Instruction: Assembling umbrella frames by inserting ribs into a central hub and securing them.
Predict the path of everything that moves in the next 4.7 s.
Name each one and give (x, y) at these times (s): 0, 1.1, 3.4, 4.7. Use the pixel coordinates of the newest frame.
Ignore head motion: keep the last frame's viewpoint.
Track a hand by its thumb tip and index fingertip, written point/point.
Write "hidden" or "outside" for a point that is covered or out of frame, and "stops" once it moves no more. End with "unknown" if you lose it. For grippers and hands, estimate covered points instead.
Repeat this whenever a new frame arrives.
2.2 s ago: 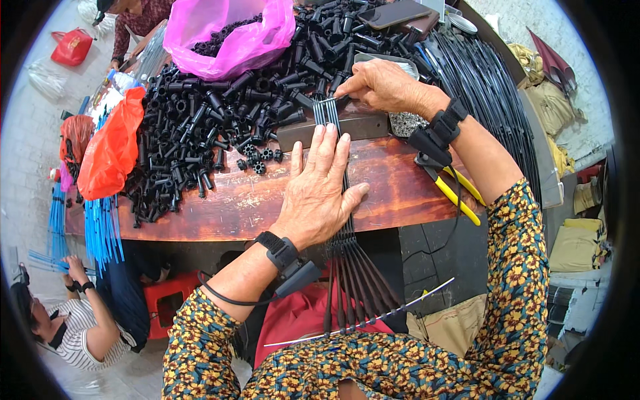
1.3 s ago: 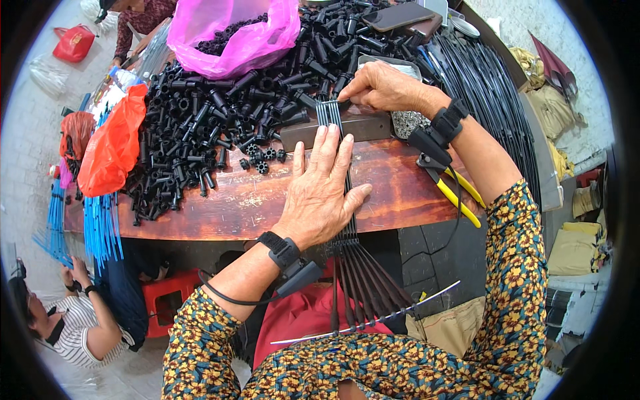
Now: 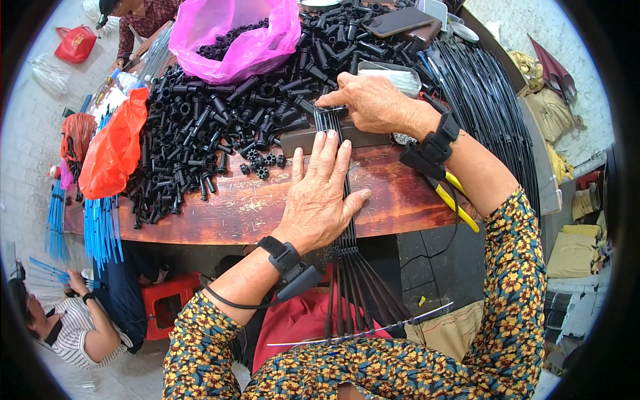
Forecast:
right hand: (354, 106)/(322, 102) (359, 105)/(347, 103) (349, 105)/(338, 105) (345, 103)/(318, 103)

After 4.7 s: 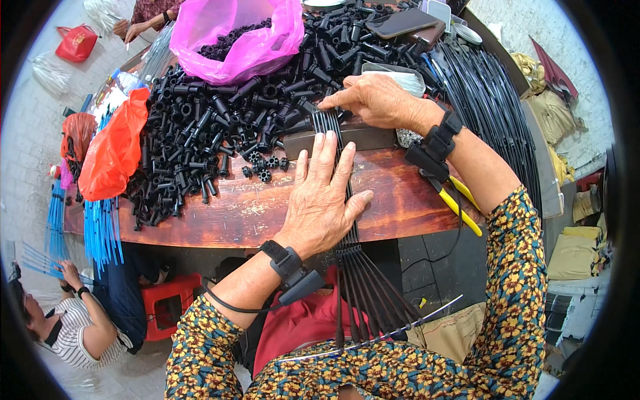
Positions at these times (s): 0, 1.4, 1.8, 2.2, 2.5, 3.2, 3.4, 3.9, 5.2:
bundle of black umbrella ribs: (347, 232) (346, 231) (346, 235) (346, 238) (347, 240) (346, 242) (346, 243) (345, 244) (342, 247)
long white threading rod: hidden (363, 334) (357, 338) (338, 341) (335, 347) (332, 351) (331, 353) (329, 356) hidden
right hand: (349, 105)/(322, 105) (349, 104)/(334, 96) (356, 96)/(348, 86) (377, 85)/(373, 80) (364, 113)/(333, 106) (401, 76)/(398, 74) (404, 73)/(401, 72) (378, 120)/(363, 114) (381, 117)/(350, 109)

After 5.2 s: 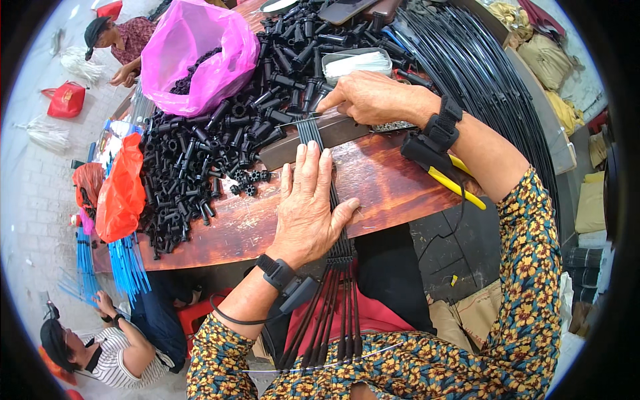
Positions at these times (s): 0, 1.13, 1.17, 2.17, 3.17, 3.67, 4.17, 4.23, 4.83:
right hand: (353, 106)/(320, 106) (347, 103)/(316, 105) (346, 103)/(317, 105) (340, 109)/(311, 109) (339, 105)/(304, 108) stops

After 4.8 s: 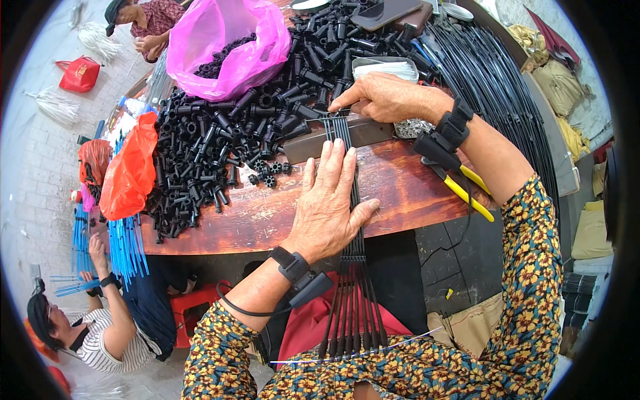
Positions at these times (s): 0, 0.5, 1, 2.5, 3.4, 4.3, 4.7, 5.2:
bundle of black umbrella ribs: (353, 242) (353, 242) (355, 243) hidden (354, 241) (348, 193) (314, 337) (260, 287)
long white threading rod: (358, 354) (357, 354) (351, 352) hidden (345, 298) hidden hidden hidden
short metal wire: (327, 119) (328, 119) (328, 118) hidden (329, 119) (334, 293) (332, 376) (317, 312)
short metal wire: (336, 113) (336, 112) (333, 111) (332, 113) (335, 113) (339, 293) (335, 378) (327, 311)
right hand: (369, 108)/(333, 107) (365, 106)/(332, 105) (368, 106)/(346, 106) (365, 111)/(346, 109) (378, 267)/(340, 242) (241, 280)/(240, 187) (181, 328)/(201, 295) (320, 280)/(322, 278)

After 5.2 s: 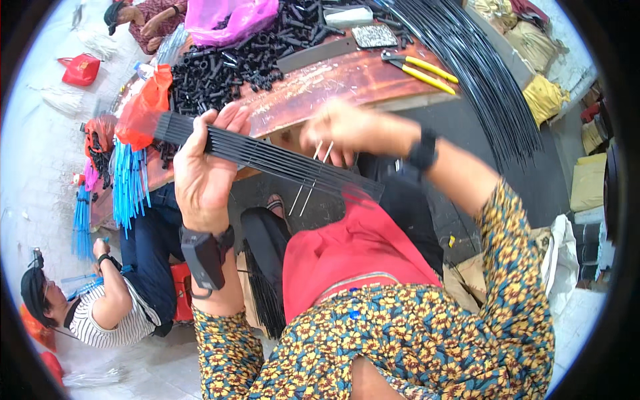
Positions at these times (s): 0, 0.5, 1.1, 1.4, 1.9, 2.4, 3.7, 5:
bundle of black umbrella ribs: (250, 152) (247, 152) (299, 137) (273, 164) (264, 161) (296, 226) (319, 252) (322, 234)
short metal wire: (306, 182) (342, 132) (309, 134) (291, 135) (278, 146) (290, 164) (275, 163) (290, 161)
short metal wire: (316, 180) (350, 129) (309, 128) (287, 128) (276, 140) (286, 156) (268, 158) (288, 155)
left hand: (196, 122)/(212, 113) (235, 143)/(251, 132) (228, 157)/(236, 143) (186, 90)/(195, 65) (226, 92)/(233, 71) (244, 364)/(238, 159) (237, 181)/(244, 181) (216, 84)/(216, 82)
right hand: (305, 140)/(308, 151) (277, 114)/(274, 114) (288, 170)/(297, 162) (279, 204)/(287, 200) (282, 210)/(272, 207) (286, 205)/(293, 209) (272, 206)/(278, 218) (285, 192)/(286, 209)

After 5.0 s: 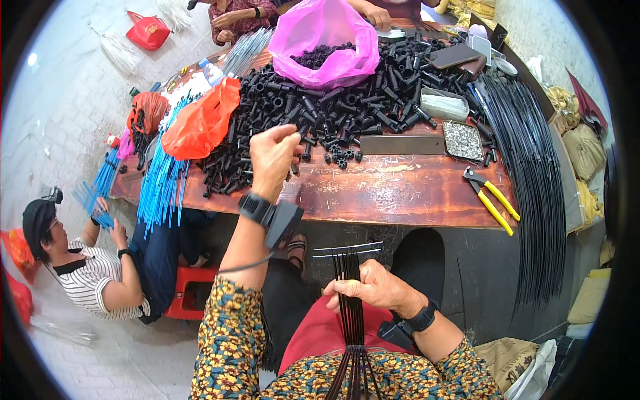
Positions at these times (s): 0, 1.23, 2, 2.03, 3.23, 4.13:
short metal wire: (347, 247) (352, 247) (350, 247) (350, 248) (350, 244) (339, 237)
long black plastic runner hub: hidden (305, 130) (289, 253) (289, 254) (291, 248) (288, 262)
small black plastic notched hub: hidden hidden (317, 256) (317, 257) (322, 240) (313, 240)
left hand: (295, 136)/(294, 130) (314, 139)/(308, 131) (305, 247)/(308, 230) (306, 249)/(309, 231) (313, 250)/(315, 220) (308, 248)/(311, 240)

